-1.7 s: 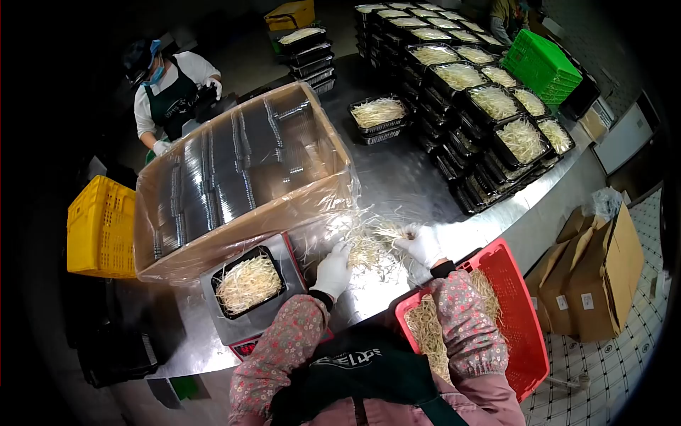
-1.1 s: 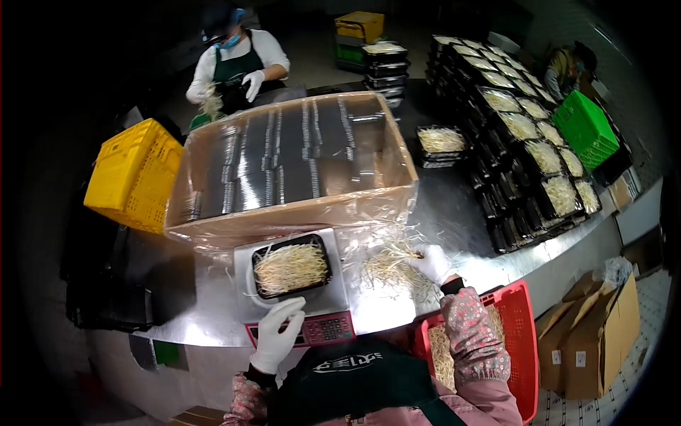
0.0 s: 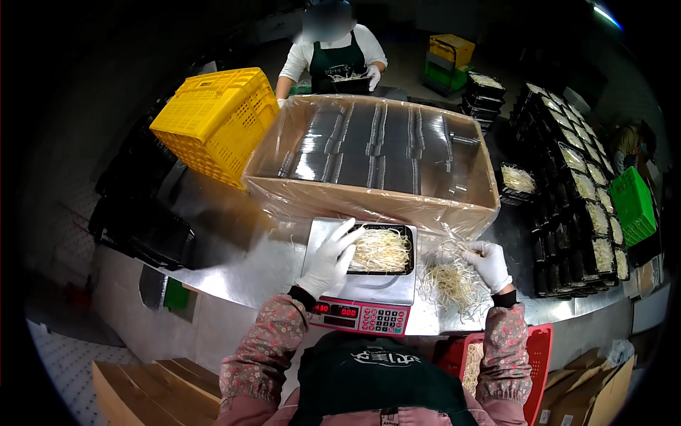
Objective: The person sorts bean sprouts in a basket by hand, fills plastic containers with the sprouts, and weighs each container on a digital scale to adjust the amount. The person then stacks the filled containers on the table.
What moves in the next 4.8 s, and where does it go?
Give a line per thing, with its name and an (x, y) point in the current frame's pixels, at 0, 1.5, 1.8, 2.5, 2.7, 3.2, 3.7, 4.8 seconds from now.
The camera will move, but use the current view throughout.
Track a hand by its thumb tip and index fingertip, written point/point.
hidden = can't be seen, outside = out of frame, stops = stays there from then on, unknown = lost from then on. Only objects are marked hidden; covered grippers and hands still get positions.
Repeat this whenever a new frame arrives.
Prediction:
left hand: (351, 246)/(361, 227) (379, 243)/(380, 229) (381, 243)/(382, 226) (298, 261)/(292, 245) (318, 265)/(317, 253) (339, 245)/(339, 240) (388, 260)/(389, 230) (388, 247)/(384, 220)
right hand: (463, 253)/(464, 247) (380, 237)/(387, 222) (386, 242)/(394, 220) (469, 263)/(477, 243) (469, 269)/(472, 242) (472, 267)/(479, 252) (469, 284)/(475, 253) (492, 272)/(497, 271)

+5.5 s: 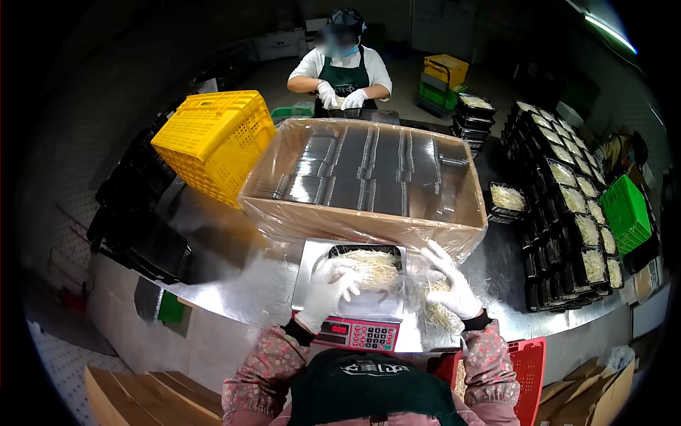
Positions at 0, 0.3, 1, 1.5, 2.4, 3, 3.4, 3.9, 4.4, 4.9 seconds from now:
black plastic tray of bean sprouts: (365, 266) (368, 269) (364, 270) (365, 269) (379, 278) (519, 184) stops
left hand: (351, 271)/(351, 258) (341, 248)/(338, 241) (335, 249)/(336, 248) (336, 279)/(334, 280) (379, 293)/(380, 308) (336, 271)/(339, 267) (333, 251)/(315, 234) (454, 342)/(462, 328) (338, 303)/(324, 279) (149, 243)/(119, 219)
right hand: (423, 287)/(424, 253) (396, 247)/(395, 242) (386, 241)/(391, 247) (393, 285)/(403, 282) (393, 261)/(393, 260) (526, 188)/(526, 192) (522, 189)/(521, 198) (460, 267)/(468, 258) (404, 295)/(404, 275) (418, 261)/(418, 247)

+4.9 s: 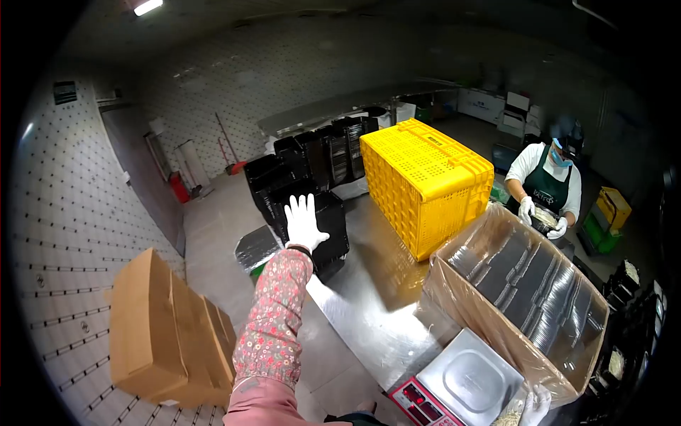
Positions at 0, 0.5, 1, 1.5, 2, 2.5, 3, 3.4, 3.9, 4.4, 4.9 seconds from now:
black plastic tray: hidden (312, 209) (378, 306) (388, 315) (474, 360) (494, 378) (494, 378) (494, 378) (472, 365) (506, 404) (471, 361)
small bunch of bean sprouts: outside outside outside outside outside (517, 425) outside outside outside (525, 416) (477, 372)
left hand: (326, 234)/(308, 192) (313, 225)/(306, 218) (369, 331)/(366, 323) (388, 341)/(383, 335) (452, 380)/(463, 376) outside (504, 419)/(503, 419) outside (465, 368)/(464, 352) (497, 394)/(513, 380) (449, 365)/(458, 350)
right hand: (527, 395)/(535, 384) (520, 385)/(525, 375) (506, 397)/(512, 387) (502, 425)/(509, 418) outside outside/(521, 425) outside outside outside (524, 423)/(539, 405) outside

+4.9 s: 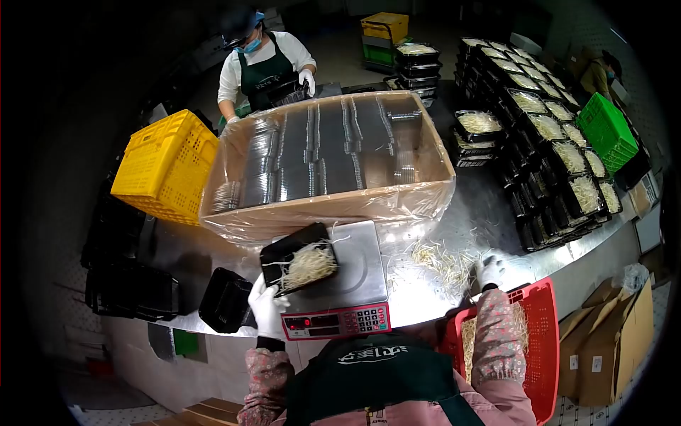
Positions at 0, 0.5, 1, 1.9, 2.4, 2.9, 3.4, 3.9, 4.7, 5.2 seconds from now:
black plastic tray: (299, 260) (259, 263) (276, 261) (331, 254) stops
small bunch of bean sprouts: (308, 265) (267, 267) (285, 268) (348, 269) stops
left hand: (275, 285)/(271, 267) (239, 296)/(234, 278) (250, 287)/(249, 270) (478, 348)/(495, 324) (482, 362)/(491, 347) (488, 352)/(491, 346) (479, 341)/(483, 333) (503, 334)/(509, 322) (519, 344)/(527, 329) (467, 377)/(499, 364)
right hand: (476, 258)/(493, 254) (325, 261)/(325, 233) (353, 263)/(364, 237) (492, 376)/(510, 365) (476, 374)/(488, 366) (507, 382)/(520, 392) (503, 380)/(515, 385) (523, 367)/(534, 359) (520, 351)/(524, 349) (468, 393)/(498, 373)

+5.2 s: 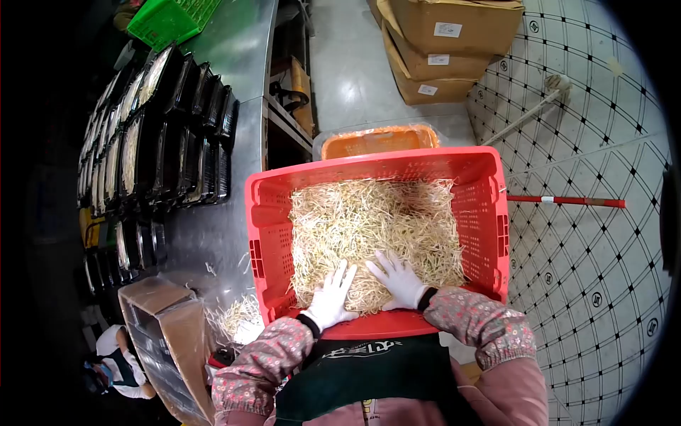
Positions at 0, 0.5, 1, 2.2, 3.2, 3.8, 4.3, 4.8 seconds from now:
handful of bean sprouts: hidden hidden (382, 236) (378, 223) (356, 237) (361, 225) (195, 379) (222, 402)
left hand: (355, 311)/(353, 264) (329, 301)/(330, 261) (340, 299)/(356, 275) (346, 267)/(368, 241) (310, 313)/(300, 294) outside (230, 425)/(223, 420) (220, 418)/(209, 414)
right hand: (388, 300)/(369, 260) (414, 272)/(406, 219) (385, 256)/(385, 223) (381, 236)/(380, 222) (366, 251)/(366, 216) (365, 249)/(359, 221) (212, 387)/(176, 369) (230, 409)/(223, 409)

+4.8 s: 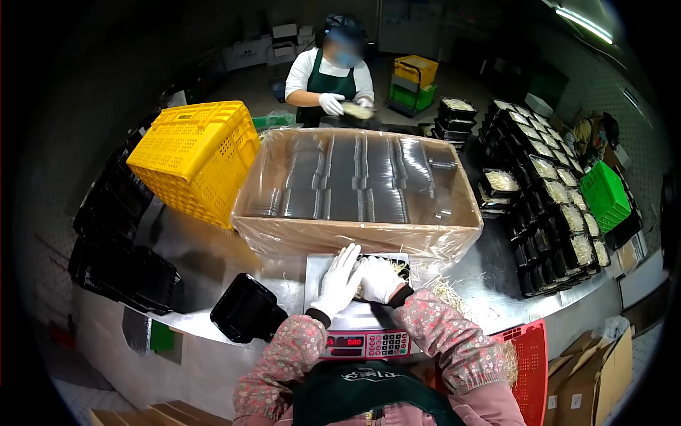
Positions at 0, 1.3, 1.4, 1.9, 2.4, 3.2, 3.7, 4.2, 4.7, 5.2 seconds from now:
handful of bean sprouts: (372, 271) (389, 281) (390, 281) (374, 282) (374, 282) (389, 280) (392, 277) (383, 279) (383, 279) (392, 279)
left hand: (359, 266)/(356, 244) (390, 291)/(380, 263) (391, 292)/(381, 262) (358, 300)/(338, 262) (328, 281)/(319, 262) (390, 295)/(383, 260) (394, 289)/(386, 255) (360, 298)/(341, 258) (359, 310)/(335, 272) (382, 277)/(379, 259)
right hand: (363, 279)/(361, 267) (408, 279)/(408, 272) (421, 271)/(422, 268) (391, 276)/(389, 265) (396, 273)/(396, 246) (400, 294)/(396, 251) (409, 276)/(413, 271) (420, 250)/(418, 246) (419, 274)/(412, 259) (416, 271)/(418, 268)

